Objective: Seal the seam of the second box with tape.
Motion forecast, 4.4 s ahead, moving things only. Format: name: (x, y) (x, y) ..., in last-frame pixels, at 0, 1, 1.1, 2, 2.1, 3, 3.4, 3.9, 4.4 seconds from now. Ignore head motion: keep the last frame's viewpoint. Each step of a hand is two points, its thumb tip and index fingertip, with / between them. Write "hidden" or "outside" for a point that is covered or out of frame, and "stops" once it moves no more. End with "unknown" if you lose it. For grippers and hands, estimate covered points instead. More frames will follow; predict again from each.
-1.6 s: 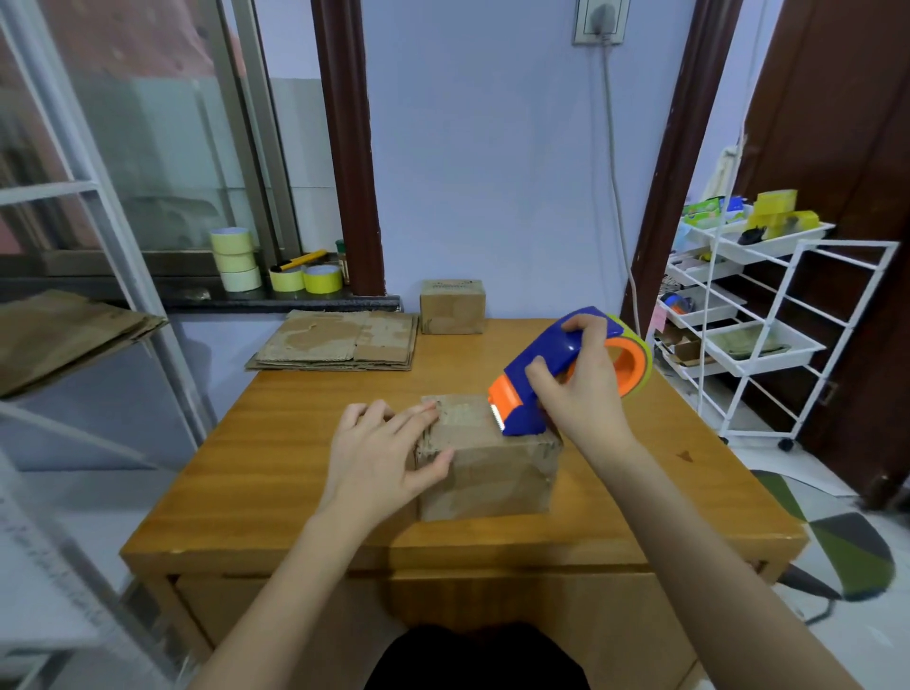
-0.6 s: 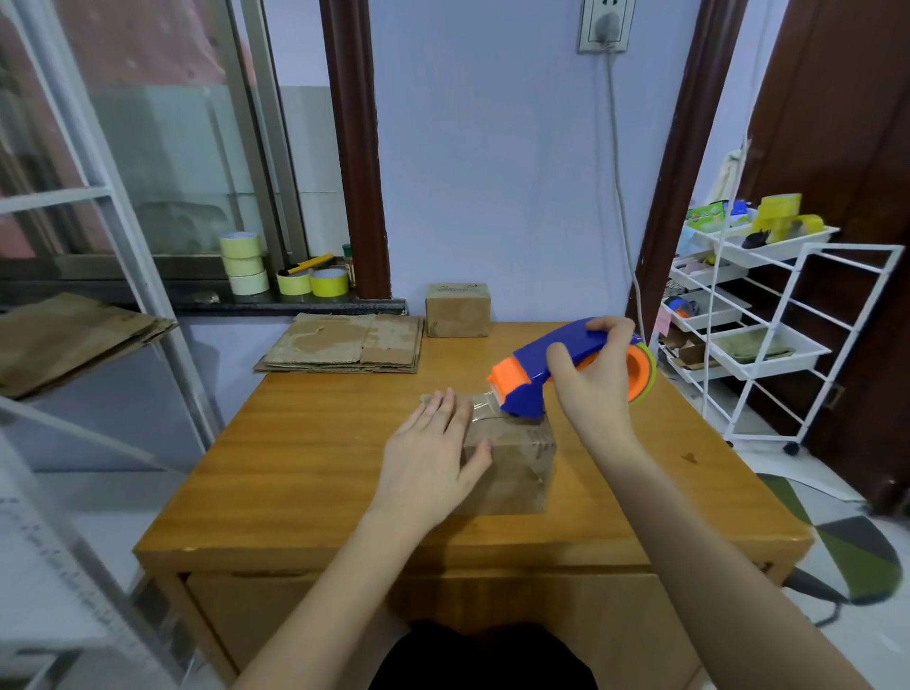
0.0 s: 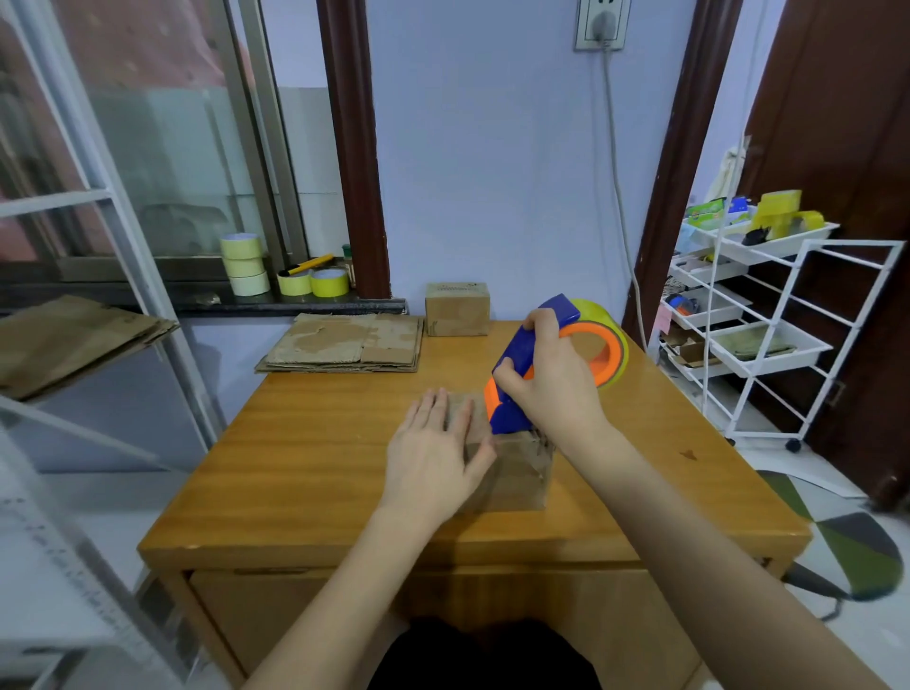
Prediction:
blue and orange tape dispenser with yellow tape: (557, 361) (563, 373) (561, 378) (624, 384) (621, 381) (635, 405) (638, 423) (621, 401) (606, 391)
left hand: (492, 429)/(466, 389) (503, 431)/(479, 377) (515, 439)/(483, 383) (522, 434)/(498, 388) (532, 432)/(500, 385) (564, 439)/(530, 388) (568, 450)/(555, 388) (560, 460)/(546, 403) (549, 450)/(539, 393)
right hand: (509, 354)/(525, 324) (516, 363)/(543, 338) (521, 365)/(548, 341) (592, 371)/(621, 349) (579, 368)/(608, 344) (635, 381)/(673, 377) (617, 405)/(659, 389) (572, 397)/(612, 369) (559, 381)/(590, 354)

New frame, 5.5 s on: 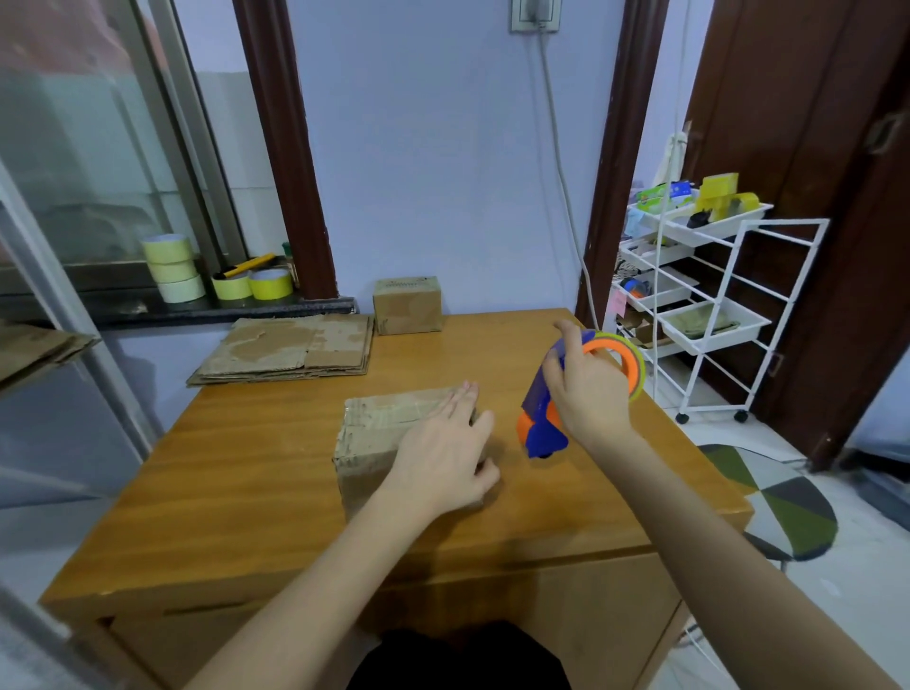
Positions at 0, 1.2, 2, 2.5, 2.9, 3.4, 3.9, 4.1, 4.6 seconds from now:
small cardboard box: (409, 450) (409, 452) (407, 451) (420, 441) (431, 439) stops
blue and orange tape dispenser with yellow tape: (576, 388) (583, 430) (582, 434) (591, 438) stops
left hand: (500, 445)/(490, 411) (499, 446)/(489, 433) (464, 483)/(454, 434) (392, 466)/(429, 439) (425, 445)/(431, 438) (423, 442)/(429, 438) (421, 441)/(428, 433) (432, 453)/(427, 439) (430, 455)/(430, 432)
right hand: (558, 352)/(560, 323) (591, 469)/(586, 418) (553, 443)/(536, 400) (454, 472)/(447, 427) (449, 440)/(454, 428) (453, 437)/(448, 430) (453, 437)/(448, 427) (442, 448)/(454, 427) (498, 435)/(500, 383)

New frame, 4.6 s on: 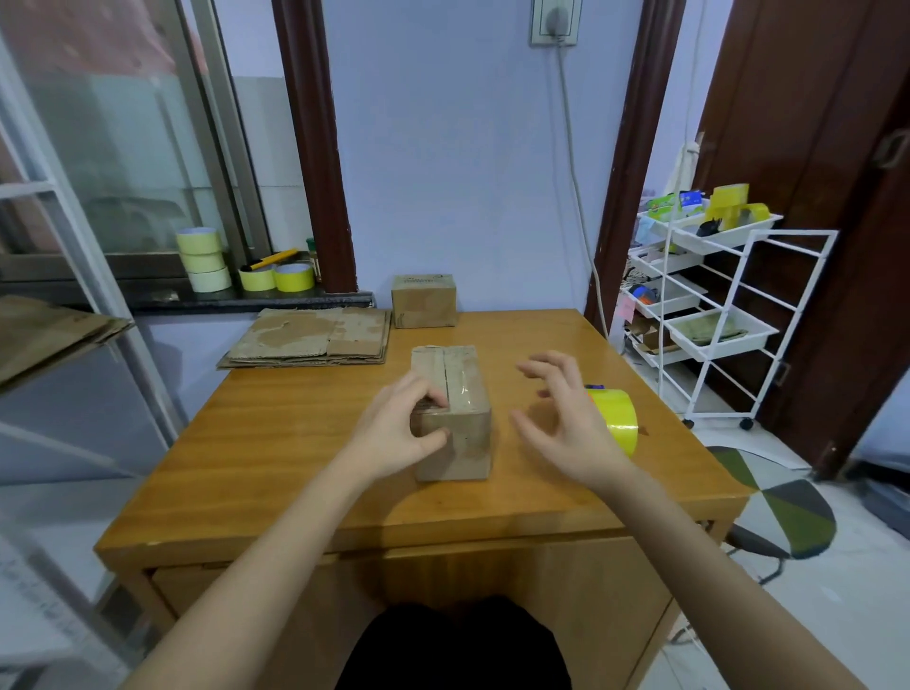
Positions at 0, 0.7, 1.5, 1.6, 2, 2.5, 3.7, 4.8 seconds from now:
blue and orange tape dispenser with yellow tape: (606, 420) (598, 425) (617, 408) (613, 414) (608, 414) (578, 387) (556, 360) (537, 377)
left hand: (448, 432)/(449, 410) (597, 463)/(579, 430) (600, 379)/(602, 371) (595, 373)/(597, 368) (584, 330)/(606, 351) (560, 336)/(578, 327) (472, 369)/(485, 371) (434, 377)/(450, 390)
right hand: (511, 414)/(515, 367) (621, 461)/(621, 439) (642, 419)/(651, 385) (653, 414)/(649, 378) (607, 396)/(637, 348) (558, 403)/(578, 318) (538, 361)/(591, 328) (522, 371)/(575, 343)

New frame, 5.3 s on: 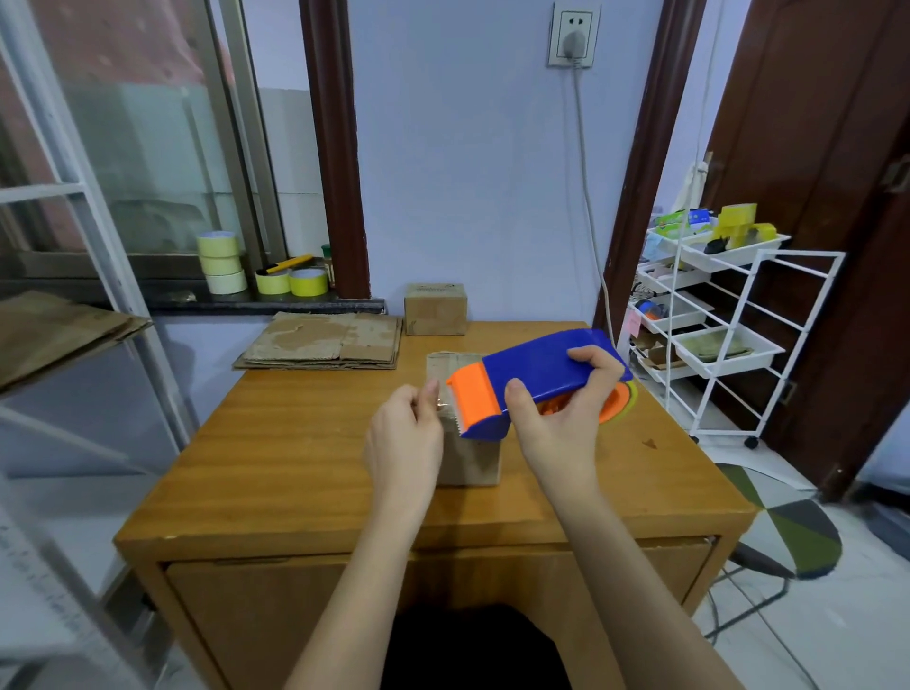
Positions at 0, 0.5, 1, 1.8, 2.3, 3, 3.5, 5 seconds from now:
blue and orange tape dispenser with yellow tape: (542, 381) (594, 377) (611, 387) (593, 379) (582, 388) (581, 388) (577, 386) (605, 399)
left hand: (428, 375)/(431, 409) (400, 378)/(406, 406) (399, 379)/(396, 416) (403, 380)/(397, 414) (416, 401)/(416, 431) (414, 418)/(412, 434) (453, 435)/(412, 398) (485, 423)/(485, 408)
right hand: (508, 382)/(567, 354) (553, 383)/(609, 354) (598, 383)/(652, 356) (549, 393)/(587, 350) (541, 398)/(574, 362) (540, 394)/(572, 363) (536, 392)/(567, 359) (597, 374)/(634, 365)

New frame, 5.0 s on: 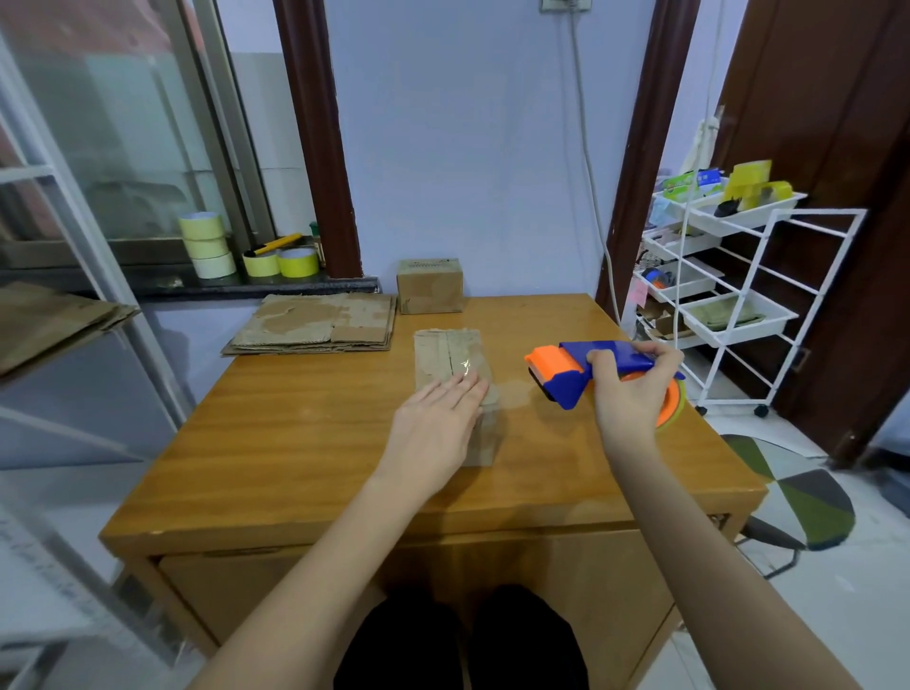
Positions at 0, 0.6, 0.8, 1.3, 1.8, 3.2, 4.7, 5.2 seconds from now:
blue and orange tape dispenser with yellow tape: (606, 377) (640, 365) (598, 394) (570, 397) (637, 393) (597, 411) stops
left hand: (478, 406)/(478, 390) (485, 398)/(488, 369) (485, 391)/(491, 354) (486, 400)/(492, 354) (481, 409)/(484, 374) (482, 405)/(480, 376) (400, 401)/(386, 358) (438, 437)/(451, 399)
right hand: (597, 351)/(636, 340) (599, 363)/(641, 332) (558, 396)/(592, 366) (524, 399)/(553, 368) (618, 366)/(632, 324) (613, 457)/(613, 408) (521, 435)/(515, 386) (495, 448)/(484, 394)

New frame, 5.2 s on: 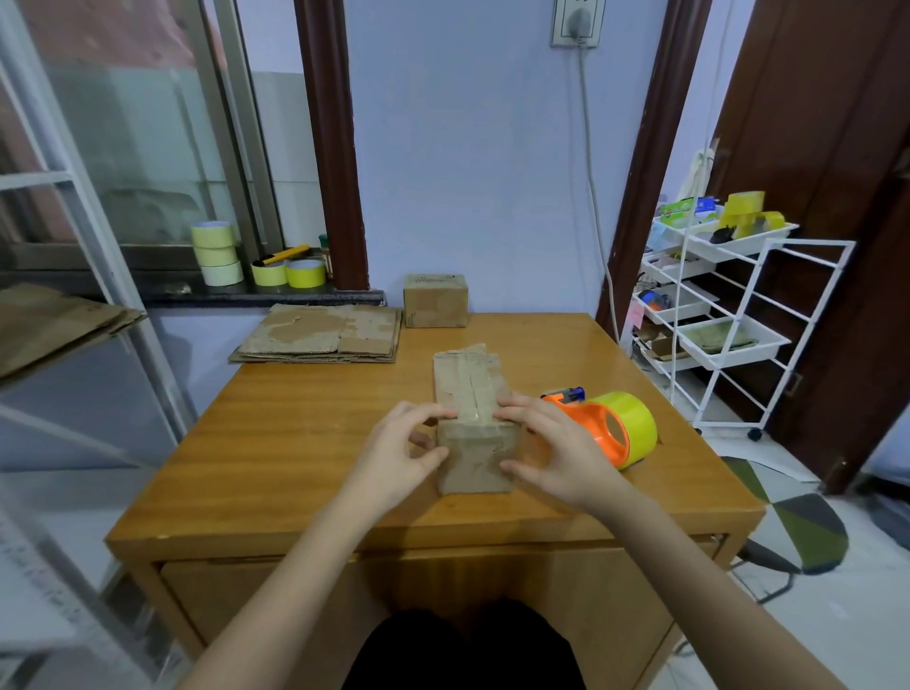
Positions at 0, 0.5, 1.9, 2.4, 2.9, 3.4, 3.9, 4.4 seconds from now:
small cardboard box: (473, 421) (474, 421) (475, 420) (474, 420) (477, 419) (471, 420) (463, 444) (478, 438)
left hand: (447, 450)/(462, 412) (453, 432)/(460, 414) (456, 432)/(453, 413) (454, 425)/(454, 417) (454, 410)/(458, 402) (509, 443)/(493, 424) (460, 426)/(446, 441) (445, 390)/(435, 393)
right hand: (502, 462)/(493, 408) (496, 445)/(494, 415) (501, 432)/(494, 415) (496, 431)/(495, 421) (517, 415)/(495, 415) (504, 361)/(486, 361) (460, 379)/(451, 377) (497, 400)/(503, 388)

